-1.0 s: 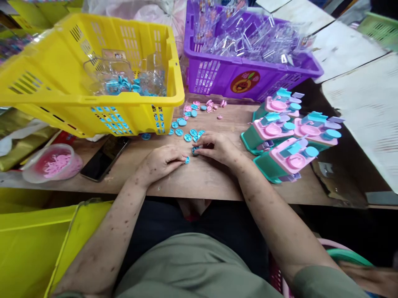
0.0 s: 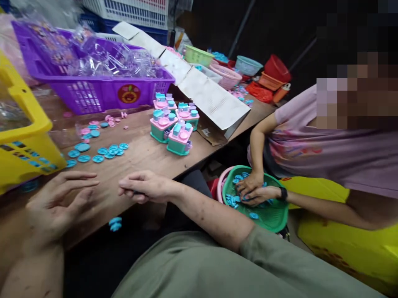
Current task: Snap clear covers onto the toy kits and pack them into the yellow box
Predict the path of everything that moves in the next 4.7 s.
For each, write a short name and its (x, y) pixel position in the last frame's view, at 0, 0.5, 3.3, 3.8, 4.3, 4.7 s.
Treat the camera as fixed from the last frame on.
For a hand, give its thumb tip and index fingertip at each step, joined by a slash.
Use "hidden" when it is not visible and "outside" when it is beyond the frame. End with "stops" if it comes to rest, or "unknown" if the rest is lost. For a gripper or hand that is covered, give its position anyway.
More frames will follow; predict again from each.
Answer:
left hand: (93, 187)/(98, 185) (118, 259)/(121, 258) (141, 181)/(133, 176) (122, 180)/(114, 194) (119, 183)/(112, 198) (121, 184)/(117, 197)
right hand: (105, 179)/(119, 192) (144, 223)/(146, 224) unknown

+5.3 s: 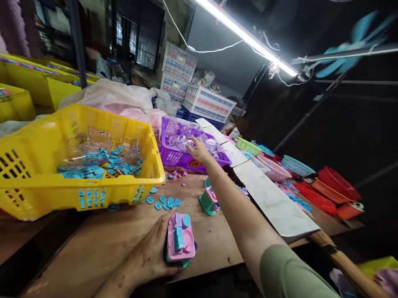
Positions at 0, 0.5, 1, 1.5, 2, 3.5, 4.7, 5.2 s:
pink and teal toy kit: (180, 240) (181, 238) (178, 229) (178, 229) (178, 229) (182, 227) (167, 231) (120, 243)
clear plastic cover: hidden (184, 143) (199, 182) (203, 219) (200, 233) (180, 226) (169, 225) (119, 230)
left hand: (179, 268)/(173, 210) (183, 273)/(178, 210) (181, 261)/(172, 205) (186, 264)/(174, 205) (187, 263)/(174, 205) (185, 254)/(177, 213) (173, 261)/(163, 216) (116, 257)/(99, 225)
right hand: (186, 146)/(186, 142) (181, 141)/(184, 140) (200, 186)/(197, 169) (202, 234)/(204, 208) (193, 260)/(190, 213) (171, 230)/(159, 212) (172, 223)/(172, 195) (196, 144)/(196, 145)

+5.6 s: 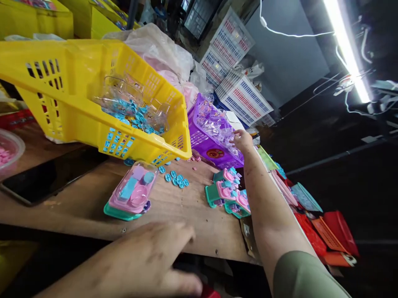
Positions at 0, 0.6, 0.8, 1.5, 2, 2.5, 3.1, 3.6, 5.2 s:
pink and teal toy kit: (220, 194) (201, 209) (197, 211) (199, 212) (198, 212) (198, 213) (198, 213) (172, 202) (162, 195)
pink and teal toy kit: (239, 204) (239, 204) (239, 204) (239, 204) (239, 204) (239, 204) (239, 204) (239, 204) (202, 226)
clear plastic cover: (232, 138) (255, 233) (232, 230) (222, 207) (207, 214) (205, 216) (206, 216) (174, 186) (167, 186)
left hand: (206, 267)/(201, 230) (203, 228)/(200, 189) (194, 234)/(196, 191) (195, 238)/(197, 193) (194, 239)/(197, 194) (195, 240)/(198, 196) (195, 240)/(196, 196) (177, 213)/(194, 203) (190, 234)/(201, 203)
right hand: (230, 135)/(230, 134) (275, 230)/(262, 218) (228, 226)/(233, 216) (215, 206)/(215, 192) (201, 211)/(198, 200) (199, 213)/(193, 203) (208, 209)/(197, 201) (208, 191)/(195, 177) (207, 127)/(222, 119)

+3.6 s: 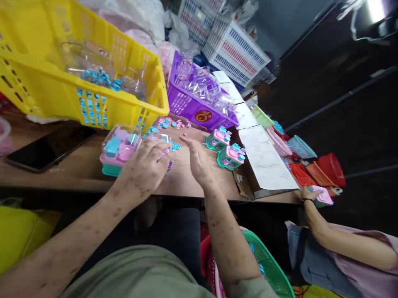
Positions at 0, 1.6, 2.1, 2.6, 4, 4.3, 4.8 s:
pink and teal toy kit: (160, 157) (149, 151) stops
pink and teal toy kit: (231, 157) (196, 178) (193, 179) (191, 178) stops
clear plastic cover: (160, 144) (151, 142) stops
clear plastic cover: hidden hidden hidden (223, 94) (192, 170) stops
left hand: (165, 164)/(178, 153) (187, 186)/(193, 160) (194, 200)/(194, 161) (192, 199)/(192, 160) (195, 193)/(190, 159) stops
right hand: (191, 143)/(180, 136) (192, 90)/(207, 79) (210, 83)/(212, 89) (224, 77)/(221, 85) (185, 177)/(182, 156) stops

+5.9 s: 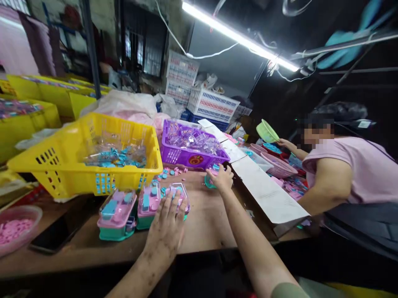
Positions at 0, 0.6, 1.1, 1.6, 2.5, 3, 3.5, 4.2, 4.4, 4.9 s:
pink and teal toy kit: (213, 176) (210, 219) (214, 222) (213, 214) (211, 217) (212, 218) (213, 219) (214, 219) (212, 219) (215, 221)
clear plastic cover: hidden hidden (217, 145) (222, 181) (211, 214) (210, 213) (209, 213) (210, 214) stops
left hand: (179, 222)/(187, 199) (201, 238)/(212, 209) (203, 236)/(201, 205) (212, 238)/(199, 196) (216, 244)/(202, 203) stops
right hand: (207, 169)/(215, 165) (224, 162)/(221, 153) (215, 146)/(217, 142) (224, 175)/(219, 166) (212, 203)/(205, 197) (207, 210)/(200, 199) (207, 211)/(201, 200) (206, 212)/(199, 199) (206, 214)/(199, 201) (208, 213)/(202, 199)

